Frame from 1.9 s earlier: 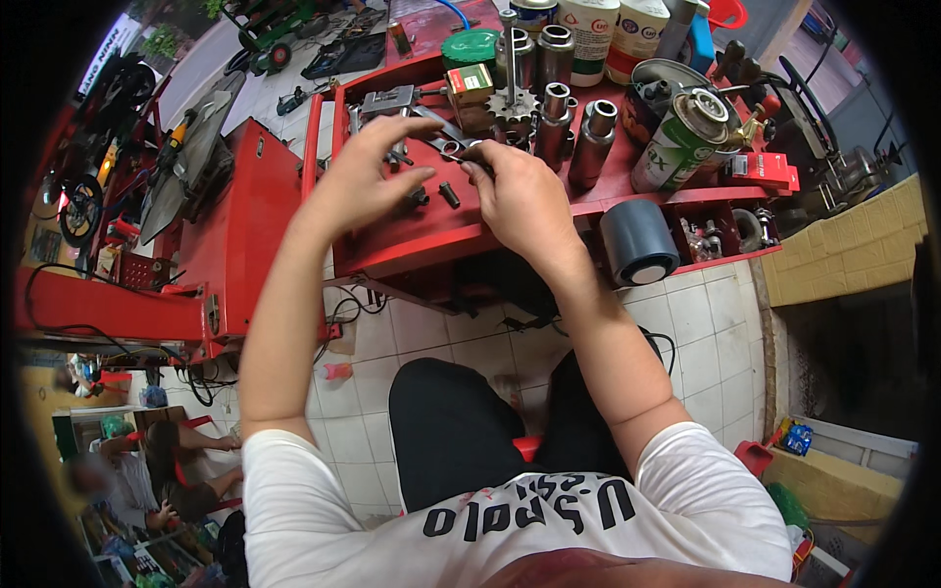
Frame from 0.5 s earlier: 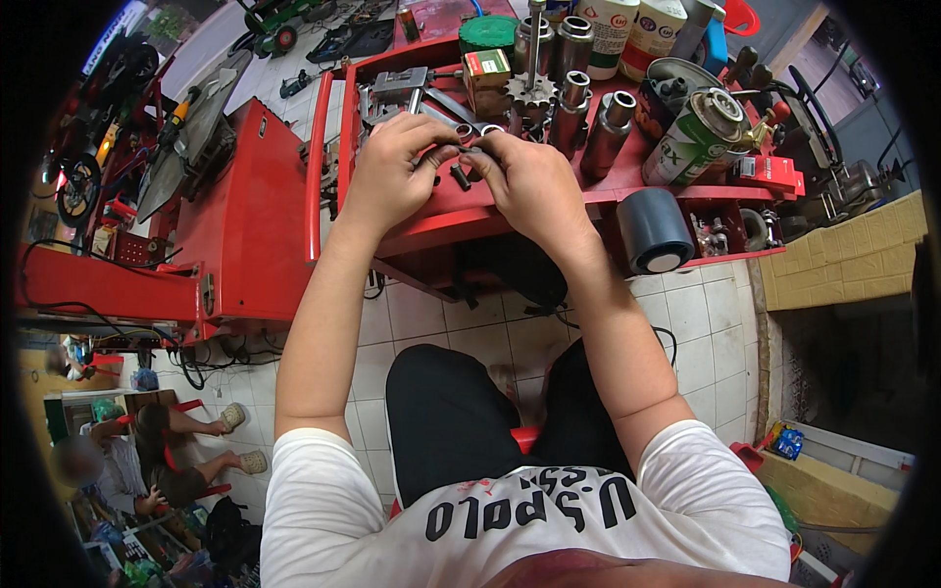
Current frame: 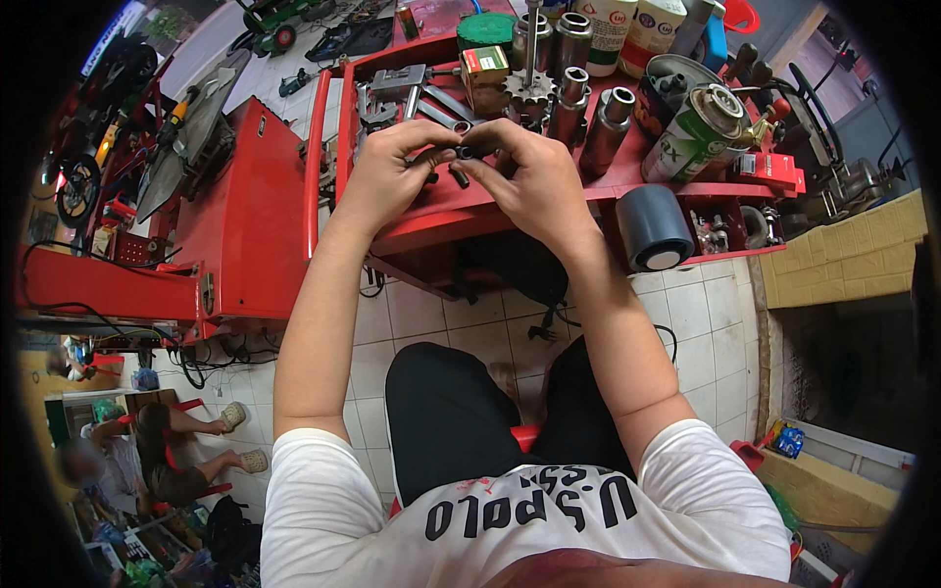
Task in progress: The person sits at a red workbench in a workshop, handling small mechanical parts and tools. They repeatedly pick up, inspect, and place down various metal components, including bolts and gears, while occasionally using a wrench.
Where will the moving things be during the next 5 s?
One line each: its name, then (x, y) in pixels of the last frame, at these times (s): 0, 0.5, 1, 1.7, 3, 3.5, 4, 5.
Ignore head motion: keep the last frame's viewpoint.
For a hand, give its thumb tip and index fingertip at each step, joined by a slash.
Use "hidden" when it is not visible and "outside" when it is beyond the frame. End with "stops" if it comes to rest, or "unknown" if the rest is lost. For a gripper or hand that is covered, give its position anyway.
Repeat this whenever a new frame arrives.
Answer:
left hand: (446, 154)/(455, 139) (444, 149)/(449, 140) (428, 134)/(431, 126) (436, 139)/(435, 130) (450, 146)/(447, 131) (454, 156)/(453, 142) (453, 156)/(451, 140) (450, 149)/(448, 135)
right hand: (465, 165)/(472, 141) (470, 154)/(480, 134) (476, 143)/(483, 126) (473, 148)/(475, 138) (473, 145)/(472, 131) (478, 147)/(476, 120) (476, 151)/(473, 124) (479, 149)/(482, 137)

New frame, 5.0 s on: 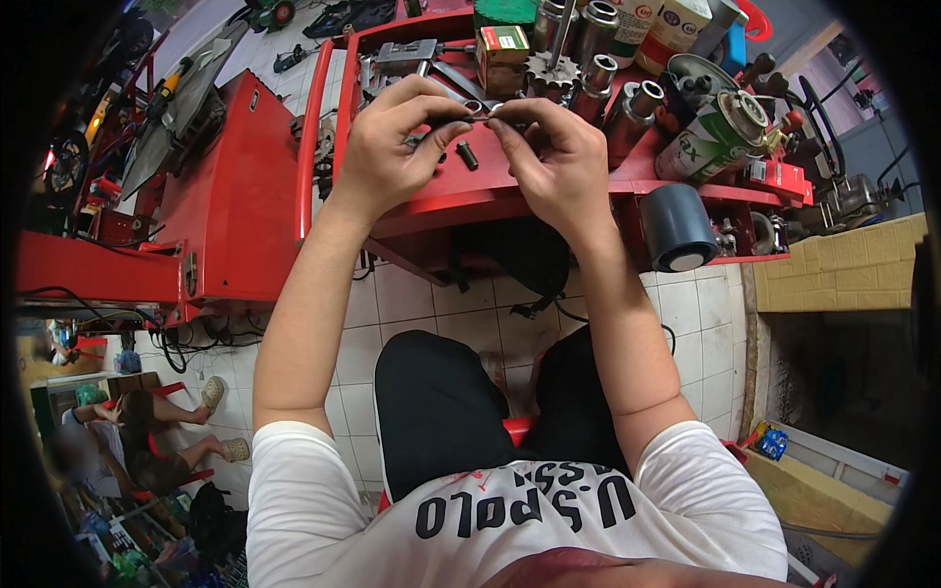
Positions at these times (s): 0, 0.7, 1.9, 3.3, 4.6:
thin metal pin: (473, 119) (513, 90) hidden hidden hidden
short dark hollow bolt: (468, 156) (468, 156) (485, 139) (467, 176) hidden
left hand: (465, 127)/(465, 111) (404, 82)/(400, 62) (481, 153)/(479, 125) (465, 177)/(464, 159) (377, 150)/(367, 131)
right hand: (497, 129)/(501, 117) (539, 98)/(536, 90) (482, 153)/(479, 140) (477, 161)/(473, 150) (438, 154)/(456, 133)

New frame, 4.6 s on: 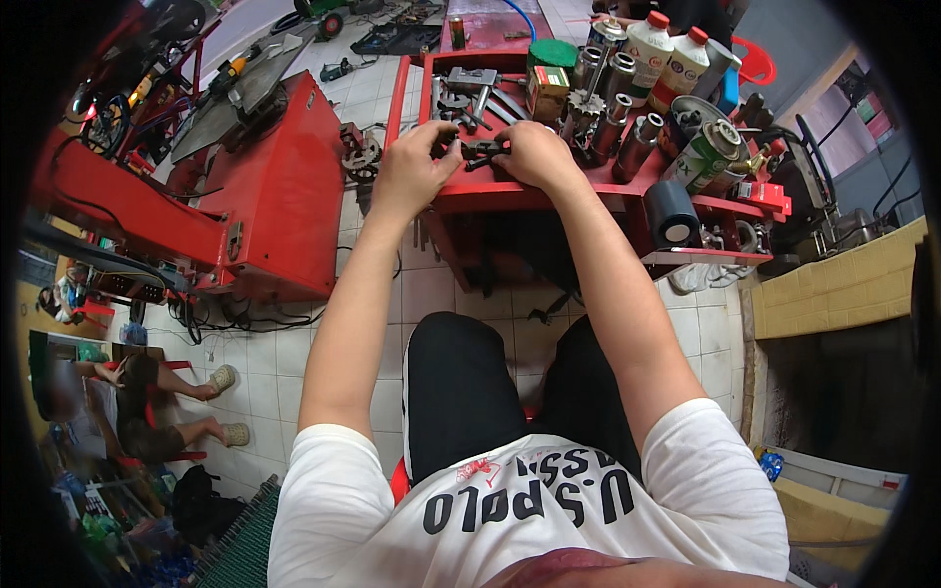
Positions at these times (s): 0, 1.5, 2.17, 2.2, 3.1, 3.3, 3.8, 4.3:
black chain breaker tool body: (484, 148) (504, 127) (512, 125) (512, 126) (515, 125) (519, 128) (506, 139) (502, 142)
left hand: (458, 144)/(451, 129) (449, 138)/(445, 127) (410, 116)/(418, 111) (410, 116)/(418, 111) (419, 119)/(422, 115) (423, 120)/(425, 116) stops
right hand: (494, 160)/(508, 147) (521, 113)/(518, 121) (529, 111)/(523, 117) (529, 111)/(523, 117) (531, 114)/(531, 116) (530, 116)/(531, 121) (525, 135)/(526, 129) (525, 145)/(537, 132)

